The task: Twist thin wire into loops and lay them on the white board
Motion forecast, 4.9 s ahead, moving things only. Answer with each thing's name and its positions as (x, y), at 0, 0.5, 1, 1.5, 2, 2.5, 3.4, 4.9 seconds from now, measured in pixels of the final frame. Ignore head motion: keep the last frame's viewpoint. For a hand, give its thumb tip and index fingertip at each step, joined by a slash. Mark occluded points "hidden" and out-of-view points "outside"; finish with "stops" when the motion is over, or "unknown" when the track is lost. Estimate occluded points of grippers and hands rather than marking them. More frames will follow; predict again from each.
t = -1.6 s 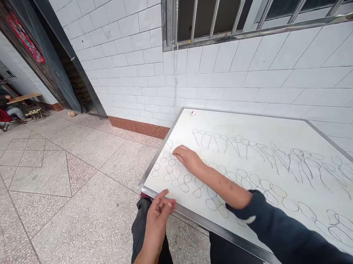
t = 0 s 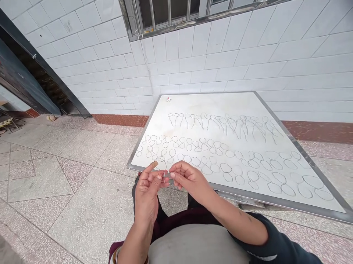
thin wire loop: (168, 175) (166, 177) (163, 183) (162, 184) (158, 184) (159, 189) (157, 182) (159, 184)
left hand: (161, 174)/(156, 163) (161, 176)/(153, 164) (160, 175)/(151, 164) (156, 176)/(148, 165) (148, 176)/(139, 166) (141, 175)/(131, 165) (152, 177)/(142, 166) (149, 176)/(141, 167)
right hand: (170, 174)/(171, 175) (170, 181)/(169, 173) (164, 185)/(166, 187) (167, 184)/(166, 186) (169, 184)/(164, 187) (176, 197)/(175, 203) (165, 185)/(156, 184) (171, 189)/(166, 187)

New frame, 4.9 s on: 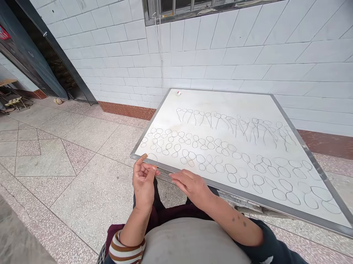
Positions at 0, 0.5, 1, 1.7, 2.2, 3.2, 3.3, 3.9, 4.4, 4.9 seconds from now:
thin wire loop: (163, 174) (162, 174) (163, 176) (170, 173) (174, 175) (174, 176) (175, 176) (173, 186) (178, 188) (177, 182)
left hand: (155, 165)/(146, 156) (152, 165)/(144, 156) (149, 166)/(140, 157) (166, 171)/(158, 159) (174, 176)/(167, 163) (171, 178)/(165, 165) (171, 178)/(165, 165) (172, 179)/(169, 165) (173, 178)/(166, 162) (172, 178)/(165, 161)
right hand: (175, 180)/(170, 178) (179, 182)/(168, 181) (181, 183)/(173, 181) (174, 173)/(171, 171) (176, 171)/(171, 166) (177, 174)/(174, 162) (177, 173)/(173, 162) (176, 172)/(170, 169) (171, 171)/(168, 167) (172, 173)/(169, 168)

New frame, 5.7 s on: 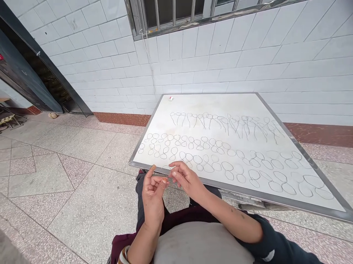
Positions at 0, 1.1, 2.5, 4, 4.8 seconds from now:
thin wire loop: (169, 180) (156, 186) (164, 181) (163, 175) (165, 182)
left hand: (164, 179)/(154, 167) (135, 175)/(125, 167) (155, 171)/(148, 161) (158, 174)/(150, 166) (158, 174)/(154, 165)
right hand: (172, 173)/(169, 168) (175, 189)/(174, 196) (172, 189)/(171, 192) (167, 175)/(166, 173) (168, 186)/(168, 188)

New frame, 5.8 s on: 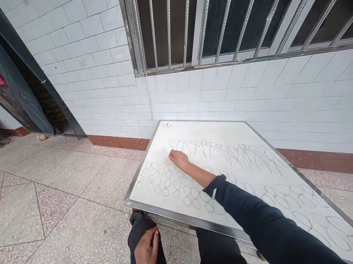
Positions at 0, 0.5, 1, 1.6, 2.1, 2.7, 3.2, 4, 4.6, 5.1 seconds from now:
thin wire loop: (167, 153) (165, 144) (168, 143) stops
thin wire loop: (147, 169) (147, 169) (147, 169) (147, 169) (147, 169) (147, 169) (147, 169) (147, 164) (152, 183) (182, 225)
right hand: (169, 157)/(170, 157) (164, 148)/(166, 147) (167, 147)/(168, 147) (196, 232)/(194, 238) (199, 243)/(195, 247) (157, 163)/(155, 165) unknown

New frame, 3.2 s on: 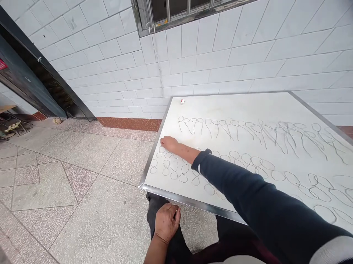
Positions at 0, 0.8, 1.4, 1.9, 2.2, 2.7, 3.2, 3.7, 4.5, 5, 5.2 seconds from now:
thin wire loop: (161, 152) (159, 147) (172, 180) (234, 261) outside outside outside outside outside outside outside
left hand: (178, 209)/(180, 212) (176, 209)/(178, 214) (169, 221)/(172, 212) outside/(181, 222) outside/(194, 234) (199, 246)/(198, 223) outside/(222, 241) outside/(234, 251) (226, 263)/(193, 217) (194, 246)/(169, 214) (194, 247)/(167, 213)

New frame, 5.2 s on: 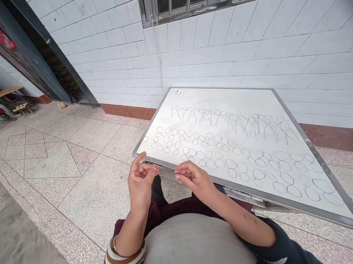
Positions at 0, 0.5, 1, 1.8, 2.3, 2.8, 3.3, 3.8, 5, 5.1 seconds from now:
thin wire loop: (167, 174) (168, 173) (163, 169) (167, 169) (169, 169) (167, 166) (168, 170) (169, 170) (173, 180) (174, 181)
left hand: (157, 166)/(145, 153) (153, 164)/(143, 154) (158, 164)/(148, 154) (164, 168)/(158, 155) (170, 169)/(159, 155) (165, 168)/(157, 157) (168, 170)/(160, 157) (171, 174)/(167, 160) (169, 180)/(167, 164) (170, 179)/(167, 163)
right hand: (177, 176)/(177, 173) (182, 176)/(180, 180) (171, 180)/(169, 171) (175, 174)/(170, 178) (176, 176)/(174, 181) (174, 175)/(172, 175) (179, 176)/(168, 174) (181, 178)/(172, 178) (187, 180)/(179, 182) (186, 179)/(179, 180)

